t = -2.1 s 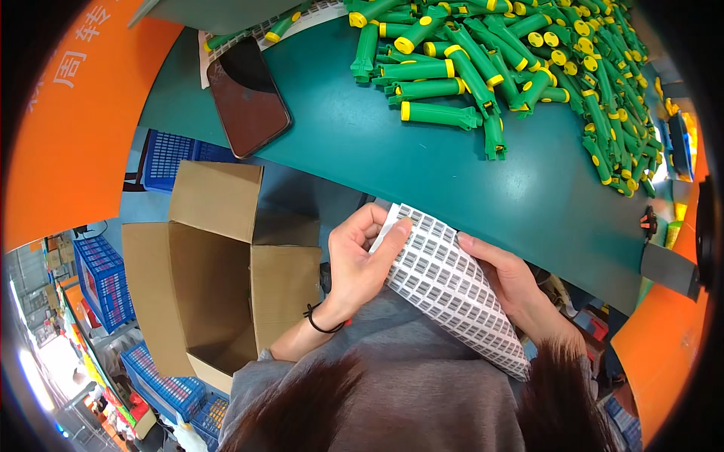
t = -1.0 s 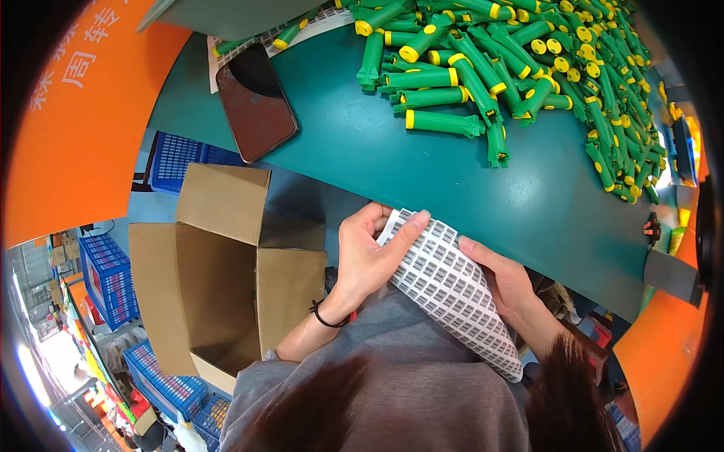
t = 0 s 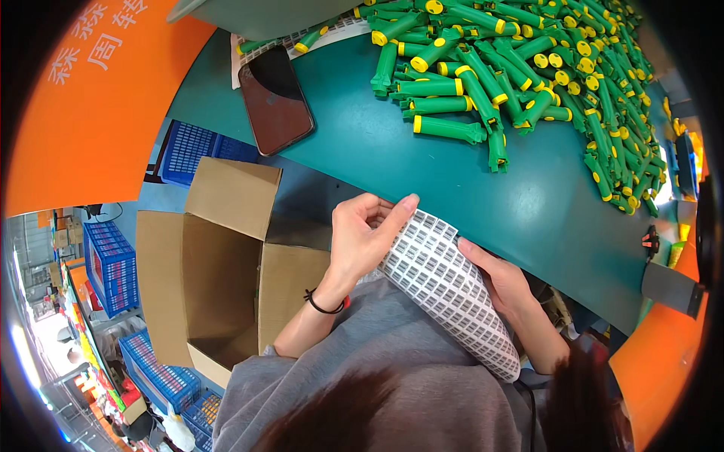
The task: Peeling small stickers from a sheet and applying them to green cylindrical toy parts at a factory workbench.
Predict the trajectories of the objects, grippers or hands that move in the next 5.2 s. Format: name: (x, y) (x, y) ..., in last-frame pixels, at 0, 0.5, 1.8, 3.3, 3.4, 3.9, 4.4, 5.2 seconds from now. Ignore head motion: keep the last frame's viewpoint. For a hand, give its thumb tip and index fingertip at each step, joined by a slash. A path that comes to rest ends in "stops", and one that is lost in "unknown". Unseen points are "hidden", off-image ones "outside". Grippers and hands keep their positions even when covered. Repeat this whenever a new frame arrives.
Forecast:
barcode sticker sheet: (450, 289) (451, 307) (622, 230) stops
green toy tube with yellow cap: hidden hidden (521, 174) (462, 199) stops
small barcode sticker: hidden (412, 209) (410, 209) (480, 199) stops
left hand: (407, 203)/(405, 213) (390, 272)/(394, 270) (391, 213)/(390, 212) (468, 200)/(465, 193) (468, 199)/(465, 191) (468, 198)/(463, 191) (466, 195)/(461, 189) (464, 190)/(453, 167)
right hand: (463, 244)/(451, 239) (440, 264)/(435, 265) (538, 176)/(530, 155) (494, 207)/(483, 175) stops

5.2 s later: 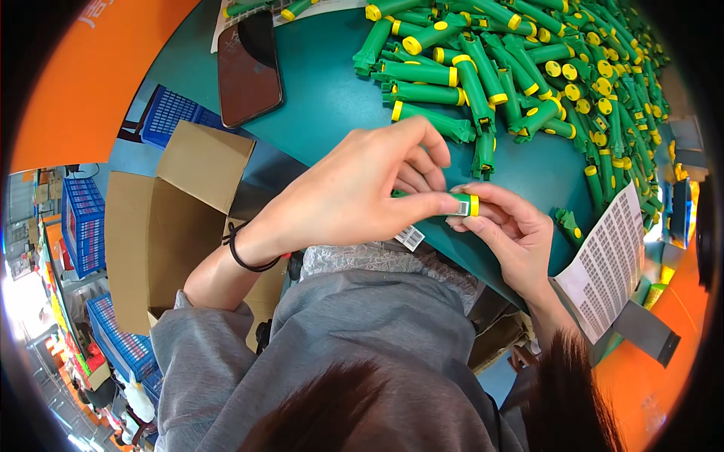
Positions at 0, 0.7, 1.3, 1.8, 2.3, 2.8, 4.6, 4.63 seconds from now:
green toy tube with yellow cap: (437, 203) (446, 195) (453, 197) (444, 185) hidden hidden hidden hidden
green toy tube with yellow cap: (536, 119) (536, 119) (536, 119) (536, 119) (556, 151) (489, 201) (467, 209) (467, 209)
small barcode sticker: (460, 208) (472, 208) (473, 213) (450, 192) hidden hidden hidden hidden
small barcode sticker: (386, 216) (386, 216) (386, 216) (386, 216) (386, 216) (386, 216) (395, 186) (392, 187)
left hand: (442, 194)/(434, 167) (441, 212)/(457, 185) (444, 208)/(465, 188) (440, 149)/(422, 166) (358, 27)/(354, 12) (385, 238)/(384, 227) (380, 180)/(384, 179) (377, 181)/(382, 179)
right hand: (471, 221)/(466, 185) (479, 223)/(482, 190) (478, 228)/(488, 197) (477, 225)/(480, 190) (541, 161)/(549, 133) (491, 214)/(490, 187) (478, 231)/(480, 195) (479, 230)/(482, 195)

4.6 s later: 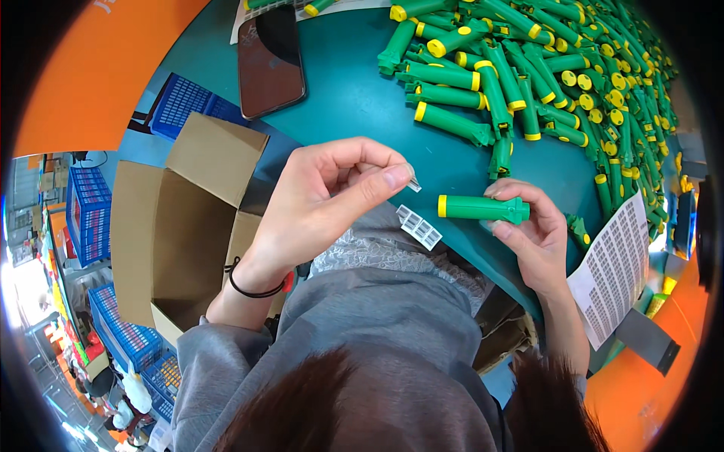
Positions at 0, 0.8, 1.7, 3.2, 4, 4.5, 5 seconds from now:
green toy tube with yellow cap: (483, 208) (482, 205) (530, 277) (530, 216) (480, 246) (528, 226) (510, 207)
small barcode sticker: (413, 183) (401, 201) (491, 241) hidden hidden hidden hidden
small barcode sticker: (412, 221) (412, 221) (412, 221) (412, 221) (414, 219) (499, 136) (560, 121)
left hand: (398, 176)/(403, 175) (390, 212)/(390, 207) (461, 239)/(482, 233) (283, 186)/(284, 181) (405, 224)/(404, 225) (483, 250)/(481, 152) (519, 215)/(524, 103)
right hand: (493, 229)/(497, 195) (495, 226)/(498, 191) (498, 242)/(502, 237) (549, 197)/(538, 171) (468, 250)/(432, 227) (548, 219)/(540, 166) (491, 230)/(537, 161)

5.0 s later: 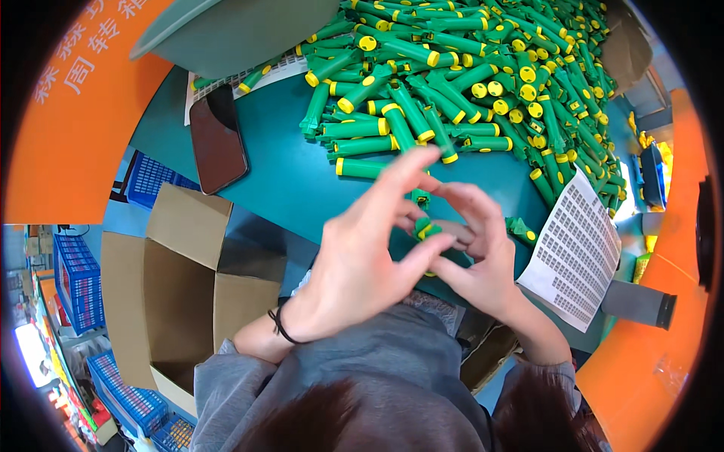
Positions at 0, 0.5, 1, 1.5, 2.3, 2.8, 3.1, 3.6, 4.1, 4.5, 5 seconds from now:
green toy tube with yellow cap: (427, 235) (415, 234) (410, 239) (412, 245) (405, 246) (408, 247) (408, 248) (407, 250) (407, 241) (351, 140) hidden
green toy tube with yellow cap: (420, 186) (420, 186) (420, 186) (420, 186) (420, 186) (420, 186) (420, 186) (420, 186) (420, 186) (420, 186) (430, 170)
small barcode sticker: (446, 150) (424, 164) (398, 196) (425, 234) (423, 244) (426, 245) (427, 246) (427, 248) (432, 237) hidden hidden
left hand: (440, 239)/(418, 142) (406, 251)/(391, 160) (401, 255)/(377, 192) (405, 241)/(406, 229) (408, 248)/(405, 239) (409, 247)/(403, 239) (406, 247)/(401, 241) (408, 254)/(399, 242) (433, 224)/(437, 244) (339, 122)/(359, 126) (336, 193)/(333, 186)
right hand: (424, 257)/(452, 186) (438, 250)/(439, 215) (440, 256)/(444, 223) (440, 258)/(439, 221) (433, 261)/(437, 223) (434, 262)/(437, 224) (434, 262)/(437, 225) (434, 264)/(436, 228) (436, 254)/(436, 220) (448, 228)/(450, 193) (432, 186)/(451, 174)

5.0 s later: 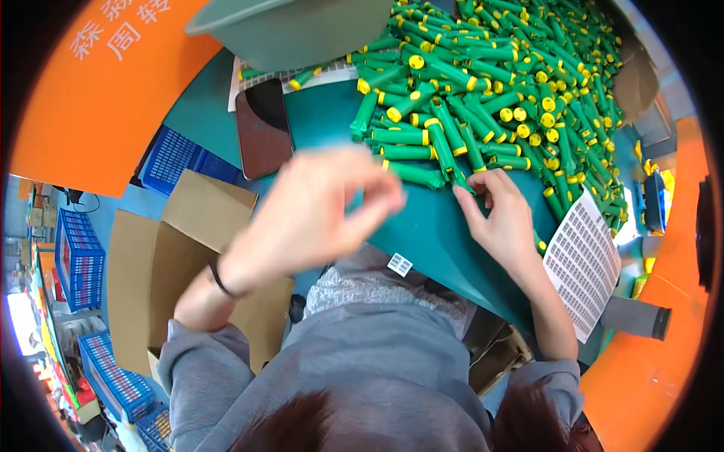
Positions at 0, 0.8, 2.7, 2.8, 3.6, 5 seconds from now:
green toy tube with yellow cap: (459, 181) (463, 216) (452, 233) stops
small barcode sticker: (396, 262) (399, 264) (466, 237) stops
left hand: (386, 190)/(383, 184) (390, 268)/(387, 270) (451, 240)/(449, 234) (451, 239)/(449, 234) (447, 242)/(444, 233) (466, 222)/(451, 250)
right hand: (459, 195)/(476, 186) (461, 243)/(457, 220) (466, 255)/(469, 220) (466, 255)/(469, 220) (466, 257)/(469, 221) (459, 254)/(464, 215)

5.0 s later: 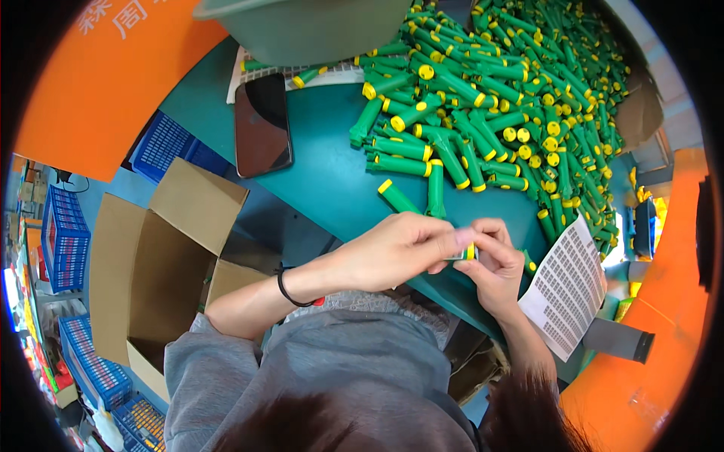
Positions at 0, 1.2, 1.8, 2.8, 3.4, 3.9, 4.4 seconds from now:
green toy tube with yellow cap: (436, 188) (439, 244) (453, 293) (446, 249) (447, 248) (443, 251) (442, 252)
small barcode sticker: hidden (396, 281) (498, 212) (462, 255) stops
left hand: (462, 238)/(445, 265) (390, 285)/(384, 287) (452, 282)/(479, 216) (449, 258)/(445, 249) (445, 256)/(441, 247) (442, 255)/(440, 249) (439, 259)/(434, 247)
right hand: (451, 268)/(460, 231) (450, 261)/(453, 234) (450, 296)/(451, 227) (460, 270)/(461, 237) unknown

